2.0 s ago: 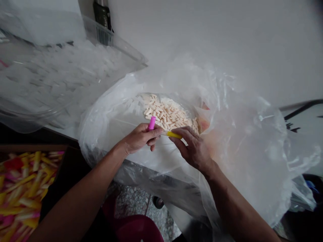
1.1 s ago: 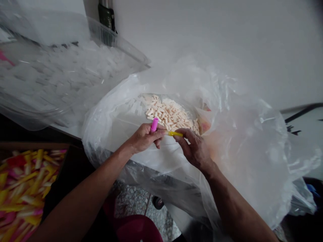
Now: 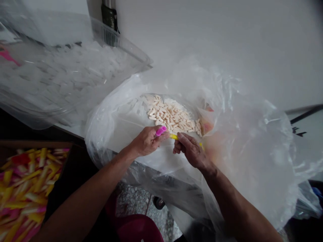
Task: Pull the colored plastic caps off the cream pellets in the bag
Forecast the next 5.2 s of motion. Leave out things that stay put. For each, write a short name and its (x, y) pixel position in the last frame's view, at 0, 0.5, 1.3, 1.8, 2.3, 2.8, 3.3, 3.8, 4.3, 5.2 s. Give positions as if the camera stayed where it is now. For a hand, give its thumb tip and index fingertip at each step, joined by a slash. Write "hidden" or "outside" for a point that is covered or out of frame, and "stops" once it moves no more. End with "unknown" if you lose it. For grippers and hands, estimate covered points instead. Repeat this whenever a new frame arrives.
pink plastic cap: (161, 131) (164, 137) (128, 103) (134, 104) (129, 120) hidden hidden hidden hidden hidden
yellow plastic cap: (174, 137) (173, 137) (135, 100) (139, 101) (135, 115) hidden hidden hidden hidden hidden
yellow plastic cap: hidden hidden hidden hidden hidden hidden hidden (205, 146) (205, 146) (198, 150)
cream pellet: hidden hidden hidden hidden hidden (181, 129) (189, 136) (181, 144) (183, 142) hidden
clear plastic sleeve: hidden hidden hidden hidden hidden hidden hidden (170, 135) (178, 141) (175, 138)
left hand: (169, 136)/(166, 139) (168, 140)/(163, 143) (144, 107)/(140, 108) (143, 100)/(142, 114) (136, 122)/(134, 118) (85, 152)/(76, 135) (135, 110)/(135, 107) (174, 125)/(169, 130) (184, 135)/(176, 143) (178, 136)/(174, 140)
right hand: (180, 133)/(178, 146) (178, 131)/(177, 146) (167, 125)/(166, 122) (155, 122)/(155, 122) unknown

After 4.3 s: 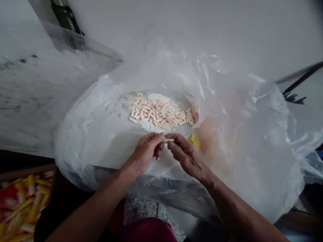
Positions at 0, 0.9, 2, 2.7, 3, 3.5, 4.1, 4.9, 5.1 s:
yellow plastic cap: (194, 141) (194, 142) (185, 136) (171, 142) (169, 143) (169, 143) (169, 143) (145, 157) (140, 160)
yellow plastic cap: hidden hidden (191, 149) (191, 149) (191, 149) (191, 149) (191, 149) (185, 144) (180, 142)
left hand: (167, 133)/(162, 142) (161, 135)/(160, 139) (161, 135)/(159, 139) (164, 137)/(160, 143) (167, 140)/(162, 147) (166, 140)/(164, 144) (163, 142)/(163, 143) (151, 134)/(151, 133) (152, 132)/(150, 135)
right hand: (169, 142)/(163, 137) (191, 134)/(194, 137) (186, 132)/(185, 135) (175, 145)/(171, 139) (173, 143)/(174, 146) (173, 141)/(175, 151) (174, 136)/(174, 148) (184, 138)/(187, 145) (181, 133)/(184, 143)

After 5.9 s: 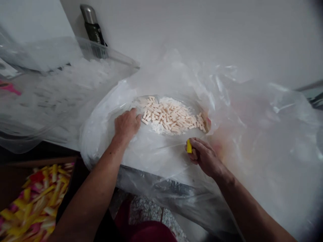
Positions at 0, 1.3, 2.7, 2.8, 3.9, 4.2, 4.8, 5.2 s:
yellow plastic cap: hidden (122, 139) (133, 144) (133, 144) (134, 148) (134, 148) (134, 150) (136, 150)
yellow plastic cap: (189, 147) hidden (154, 142) (154, 142) (152, 123) (153, 124) (153, 130) (153, 131)
left hand: (140, 115)/(137, 113) (126, 113)/(126, 116) (142, 118)/(140, 123) (142, 118)/(140, 123) (146, 121)/(144, 128) (147, 121)/(144, 129) (150, 123)/(145, 131) (150, 123)/(146, 131)
right hand: (190, 139)/(192, 150) (146, 123)/(148, 125) (159, 125)/(162, 130) (153, 138)/(158, 136) (153, 125)/(159, 122) (153, 127)/(159, 123) (157, 124)/(163, 137) (158, 130)/(162, 136)

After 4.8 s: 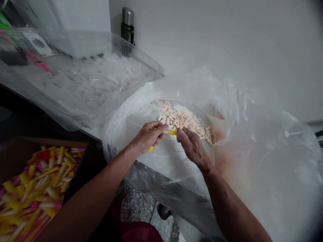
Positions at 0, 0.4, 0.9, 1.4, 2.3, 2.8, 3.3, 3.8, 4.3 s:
yellow plastic cap: (151, 148) (153, 148) (156, 148) (159, 149) (148, 136) (154, 141) (161, 146) (167, 152) (181, 183)
yellow plastic cap: (173, 132) (173, 133) (174, 136) (165, 137) (151, 129) hidden hidden hidden (187, 182)
yellow plastic cap: (210, 161) (210, 161) (210, 161) (210, 161) (204, 154) (204, 155) (220, 166) (202, 164) (225, 165)
left hand: (171, 125)/(164, 132) (172, 126)/(165, 132) (172, 127)/(165, 134) (163, 118)/(160, 129) (157, 114)/(150, 117) unknown
right hand: (178, 128)/(179, 141) (179, 134)/(179, 140) (178, 138)/(179, 143) (169, 145)/(172, 152) (204, 150)/(203, 152) (204, 149)/(202, 157) (213, 155)/(207, 161) (197, 155)/(196, 157) (215, 161)/(219, 155)

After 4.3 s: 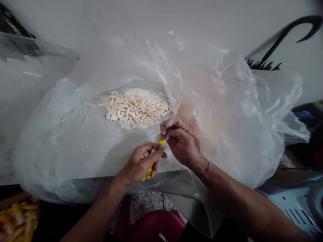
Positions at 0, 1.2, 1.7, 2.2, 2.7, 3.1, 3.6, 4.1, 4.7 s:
yellow plastic cap: (144, 177) (130, 169) (132, 172) (131, 172) (131, 174) (131, 173) (129, 175) hidden hidden
yellow plastic cap: (149, 172) (134, 163) (136, 166) (135, 165) (136, 167) stops
yellow plastic cap: (163, 142) (159, 141) (151, 136) (150, 138) (151, 143) (149, 143) (149, 145) (148, 146) (145, 146)
clear sleeve with cream pellet: hidden (142, 137) (147, 140) (145, 141) (147, 144) (145, 144) (145, 144) (145, 146) hidden
left hand: (164, 151)/(164, 151) (142, 138)/(140, 143) (145, 140)/(142, 149) (145, 140)/(141, 148) (146, 142)/(143, 148) (145, 140)/(143, 146) (146, 142)/(142, 148) (145, 142)/(143, 149) (145, 143)/(146, 146)
right hand: (169, 136)/(168, 129) (159, 134)/(159, 133) (161, 134)/(159, 129) (160, 137)/(157, 132) (159, 136)/(163, 143) (157, 139)/(160, 146) (155, 144)/(156, 145) (155, 145)/(157, 148) (154, 143)/(158, 150)

